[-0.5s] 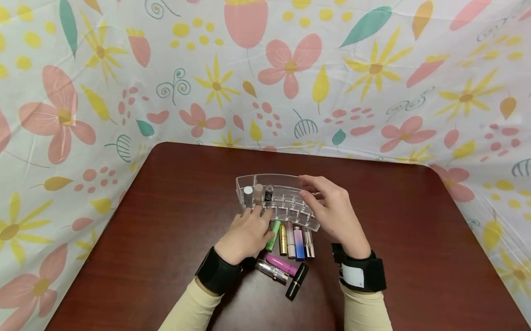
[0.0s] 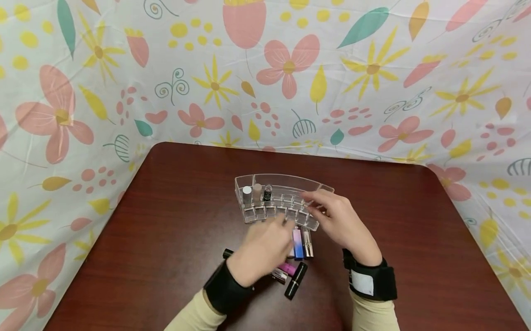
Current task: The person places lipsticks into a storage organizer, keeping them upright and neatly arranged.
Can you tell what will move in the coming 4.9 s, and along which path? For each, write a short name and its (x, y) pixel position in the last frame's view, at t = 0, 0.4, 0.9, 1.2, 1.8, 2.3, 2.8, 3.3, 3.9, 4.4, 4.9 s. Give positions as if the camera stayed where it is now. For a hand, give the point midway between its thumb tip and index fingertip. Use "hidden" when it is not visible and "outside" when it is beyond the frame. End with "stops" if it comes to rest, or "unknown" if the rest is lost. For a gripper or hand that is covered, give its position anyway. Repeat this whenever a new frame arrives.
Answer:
silver lipstick with clear cap: (308, 243) hidden hidden hidden hidden (321, 223) (325, 210) (294, 206) stops
left hand: (300, 235) (312, 249) (323, 249) (323, 249) (322, 251) (328, 239) (319, 214) (293, 210) stops
right hand: (312, 204) (315, 223) (314, 230) (314, 235) (317, 239) (331, 220) (339, 207) (314, 210) (313, 210) (312, 212) (313, 206)

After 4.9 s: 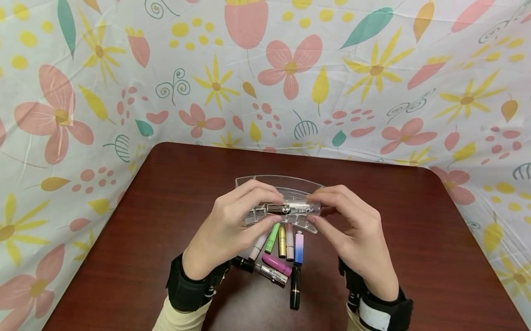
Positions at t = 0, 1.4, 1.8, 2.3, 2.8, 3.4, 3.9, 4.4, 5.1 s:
silver lipstick with clear cap: (293, 209) (280, 191) (287, 189) (281, 192) stops
left hand: (291, 213) (291, 194) (263, 188) (261, 195) (261, 196) (261, 196) (263, 198) (262, 196) (288, 192)
right hand: (315, 209) (288, 186) (294, 183) (287, 186) (284, 190) (291, 189) (291, 191) (292, 190) (304, 195)

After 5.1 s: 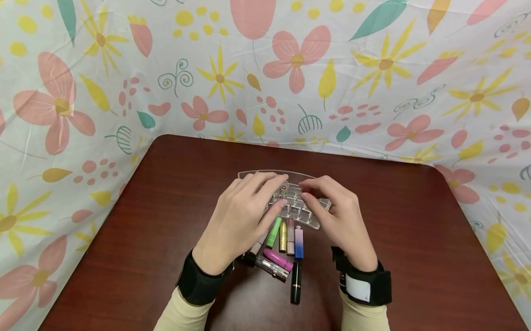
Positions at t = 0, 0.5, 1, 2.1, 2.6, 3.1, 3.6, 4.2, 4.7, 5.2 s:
blue and pink gradient lipstick: (299, 243) (299, 243) (299, 243) hidden hidden hidden (312, 223) (304, 207) (299, 208) (299, 205)
black lipstick with gold band: (296, 282) (296, 282) (296, 282) (296, 282) (296, 282) (305, 293) (298, 283) stops
left hand: (294, 189) (298, 197) (309, 223) (309, 243) (306, 243) (306, 240) (313, 224) (301, 213) (301, 210) (298, 207)
right hand: (309, 192) (314, 204) (307, 216) (307, 235) (308, 236) (310, 236) (326, 225) (329, 210) (316, 212) (319, 210)

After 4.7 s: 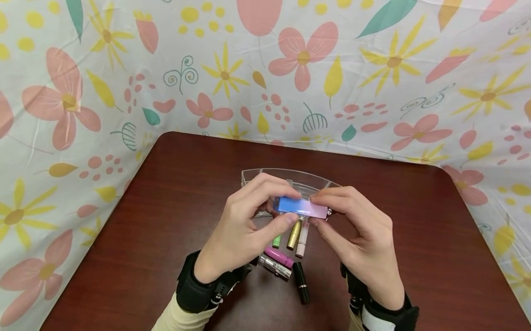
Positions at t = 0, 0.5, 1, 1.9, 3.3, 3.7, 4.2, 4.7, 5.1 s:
blue and pink gradient lipstick: (304, 208) (303, 204) (312, 202) (298, 190) (300, 188) (298, 190) stops
left hand: (306, 209) (302, 207) (308, 212) (307, 192) (273, 188) stops
right hand: (322, 211) (324, 209) (337, 198) (306, 183) (307, 183) (304, 186) stops

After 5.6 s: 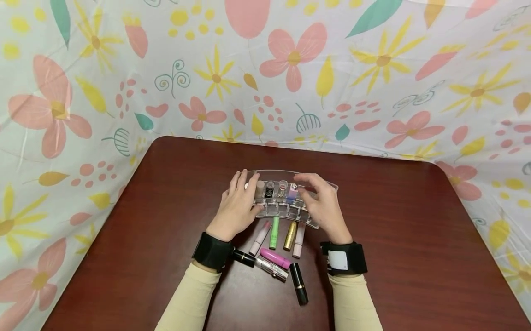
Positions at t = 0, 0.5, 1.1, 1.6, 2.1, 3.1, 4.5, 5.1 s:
white and dusty-rose gradient lipstick: (299, 240) (299, 240) (299, 240) hidden hidden hidden hidden (308, 216)
black lipstick with gold band: (299, 284) (299, 284) (299, 284) (299, 284) (299, 284) hidden (316, 289) (321, 292)
left hand: (268, 189) (269, 188) (287, 191) (322, 251) (320, 252) (314, 243) (304, 243) (307, 219)
right hand: (305, 184) (321, 179) (324, 189) (314, 218) (317, 232) (313, 234) (303, 239) (316, 218)

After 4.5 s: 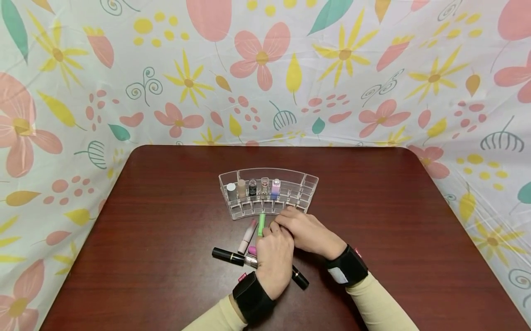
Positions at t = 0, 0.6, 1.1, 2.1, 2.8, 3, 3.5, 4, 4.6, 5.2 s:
white and dusty-rose gradient lipstick: hidden (288, 209) (279, 193) (276, 190) (276, 190) (276, 190) (282, 187) (282, 186) (275, 184) (293, 174)
left hand: (288, 235) (286, 211) (278, 194) (273, 190) (272, 190) (272, 190) (281, 195) (291, 193) (285, 190) (260, 179)
right hand: (287, 232) (295, 209) (294, 195) (295, 193) (295, 193) (295, 193) (308, 171) (299, 170) (283, 173) (304, 164)

